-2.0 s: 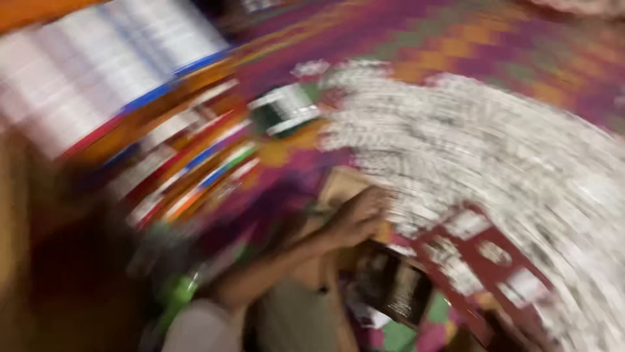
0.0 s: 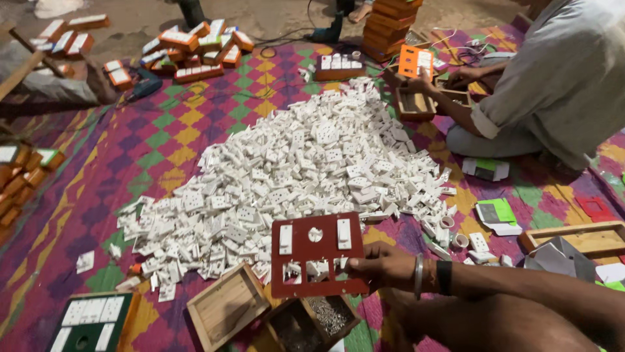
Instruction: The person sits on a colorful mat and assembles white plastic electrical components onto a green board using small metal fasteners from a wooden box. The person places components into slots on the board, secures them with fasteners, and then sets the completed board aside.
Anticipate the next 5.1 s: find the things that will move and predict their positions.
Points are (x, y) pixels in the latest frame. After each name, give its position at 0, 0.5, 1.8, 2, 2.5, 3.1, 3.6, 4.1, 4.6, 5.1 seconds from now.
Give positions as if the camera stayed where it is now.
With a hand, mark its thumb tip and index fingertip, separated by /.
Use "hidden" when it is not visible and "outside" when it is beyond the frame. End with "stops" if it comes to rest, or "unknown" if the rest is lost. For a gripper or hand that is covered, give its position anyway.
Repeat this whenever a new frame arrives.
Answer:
dark red switchboard panel with white switches: (317, 255) (295, 258) (263, 278) (263, 278) (267, 280) (260, 294) (266, 295) (272, 298) stops
left hand: (186, 292)/(113, 299) (306, 278)/(263, 230) (268, 285)/(247, 243) (276, 281)/(246, 244) (268, 282)/(255, 250) (273, 294)/(247, 252) (277, 300)/(255, 251) (273, 297)/(259, 258) (284, 299)/(260, 254) (285, 298)/(259, 256)
right hand: (352, 260)/(347, 271) (337, 261)/(333, 266) (326, 323)/(318, 317) (325, 315)/(323, 310) (343, 331)/(338, 324) (332, 333)/(333, 330) (293, 316)/(291, 314) (315, 276)/(311, 258) (298, 275)/(300, 271) (293, 273)/(296, 270)

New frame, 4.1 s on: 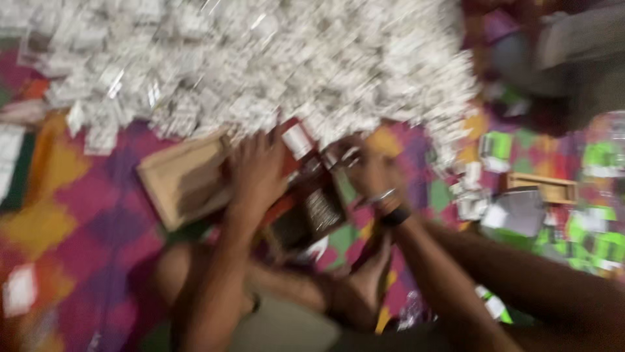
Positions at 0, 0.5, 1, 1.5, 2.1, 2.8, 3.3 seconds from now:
dark red switchboard panel with white switches: (283, 176) (288, 172) (285, 174) (294, 171) (273, 154) (281, 164) (291, 173)
left hand: (282, 174)/(275, 122) (295, 180)/(282, 118) (297, 179)/(278, 121) (297, 181)/(291, 124) (284, 165)/(258, 113) (281, 169)/(272, 111) (283, 170)/(291, 120)
right hand: (338, 162)/(339, 141) (319, 157)/(323, 153) (315, 154)/(320, 151) (316, 152)/(326, 141) (327, 220)/(322, 214) (332, 191)/(331, 185) (320, 134)/(320, 131)

